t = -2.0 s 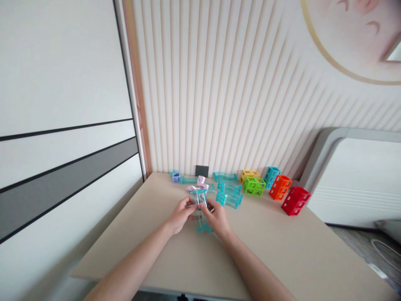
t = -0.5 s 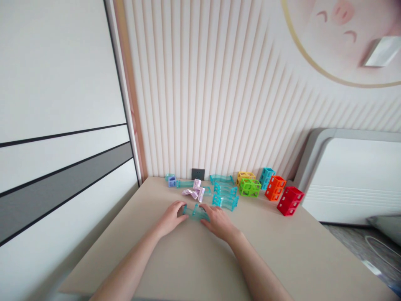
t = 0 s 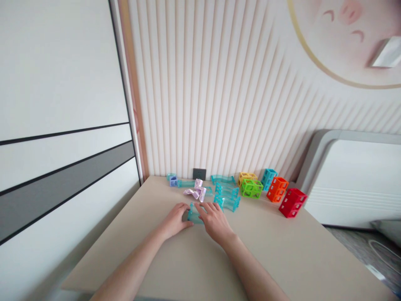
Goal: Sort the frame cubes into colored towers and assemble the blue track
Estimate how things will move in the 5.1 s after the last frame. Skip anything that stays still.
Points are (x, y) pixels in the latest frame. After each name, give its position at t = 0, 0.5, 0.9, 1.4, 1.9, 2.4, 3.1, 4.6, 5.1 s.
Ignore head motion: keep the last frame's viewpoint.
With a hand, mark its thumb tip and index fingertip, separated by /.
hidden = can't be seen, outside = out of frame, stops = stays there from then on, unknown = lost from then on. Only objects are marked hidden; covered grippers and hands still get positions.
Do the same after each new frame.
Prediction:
translucent teal straight track: (195, 215) (194, 214) (204, 216) (206, 217) (205, 217) stops
pale pink plastic spinner piece: (197, 191) (197, 191) (197, 191) (197, 191) (197, 191) (197, 191) (197, 191) (191, 190) (159, 194)
left hand: (193, 224)/(191, 211) (190, 220)/(193, 208) (190, 221)/(192, 208) (191, 221)/(192, 211) (192, 222)/(191, 201) (191, 215)/(192, 203) (189, 220)/(191, 206) (179, 192)/(182, 191) (149, 194)/(151, 193)
right hand: (201, 216)/(193, 204) (197, 221)/(191, 207) (212, 222)/(209, 206) (221, 215)/(217, 208) (219, 214)/(215, 212) (217, 212)/(214, 211) (216, 226)/(215, 204) (216, 226)/(215, 214) (216, 226)/(214, 213)

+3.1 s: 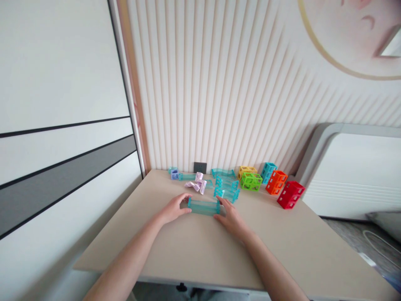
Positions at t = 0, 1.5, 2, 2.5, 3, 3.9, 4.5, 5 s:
translucent teal straight track: (189, 176) (189, 176) (189, 176) (189, 176) (190, 177) (192, 179) (190, 168) (184, 163)
pale pink plastic spinner piece: (197, 184) (192, 183) (161, 186) stops
left hand: (190, 211)/(192, 198) (180, 185)/(184, 184) (151, 186)/(154, 186) (177, 178)/(182, 173) unknown
right hand: (216, 216)/(215, 196) (216, 216)/(215, 205) (216, 216)/(215, 204) (215, 217)/(214, 205) (214, 219)/(214, 202) (214, 218)/(214, 206) stops

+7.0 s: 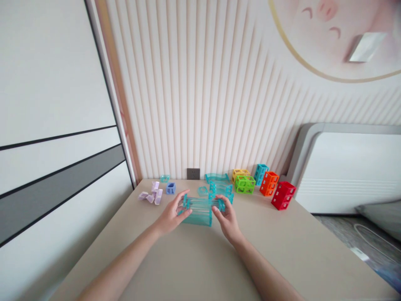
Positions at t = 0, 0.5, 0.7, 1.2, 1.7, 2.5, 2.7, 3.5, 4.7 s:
translucent teal straight track: (203, 204) (198, 208) (197, 208) (198, 202) (197, 203) (196, 208) stops
left hand: (191, 209)/(189, 191) (184, 213)/(184, 195) (183, 212)/(183, 193) (182, 211)/(183, 197) (182, 211)/(183, 199) (183, 216)/(184, 203) stops
right hand: (214, 206)/(216, 198) (208, 212)/(211, 205) (207, 212)/(211, 204) (214, 207)/(215, 200) (213, 207)/(215, 204) (205, 210)/(207, 203) (205, 210)/(206, 204) (207, 214)/(209, 199) (208, 215)/(208, 203)

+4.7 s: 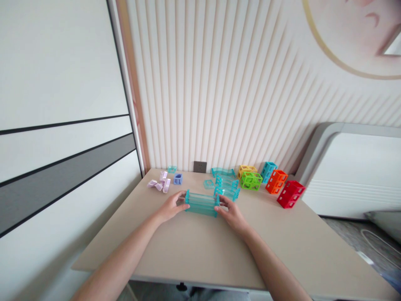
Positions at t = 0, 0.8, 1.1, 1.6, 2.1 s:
right hand: (215, 207)/(214, 195) (213, 212)/(214, 201) (213, 212)/(214, 207) stops

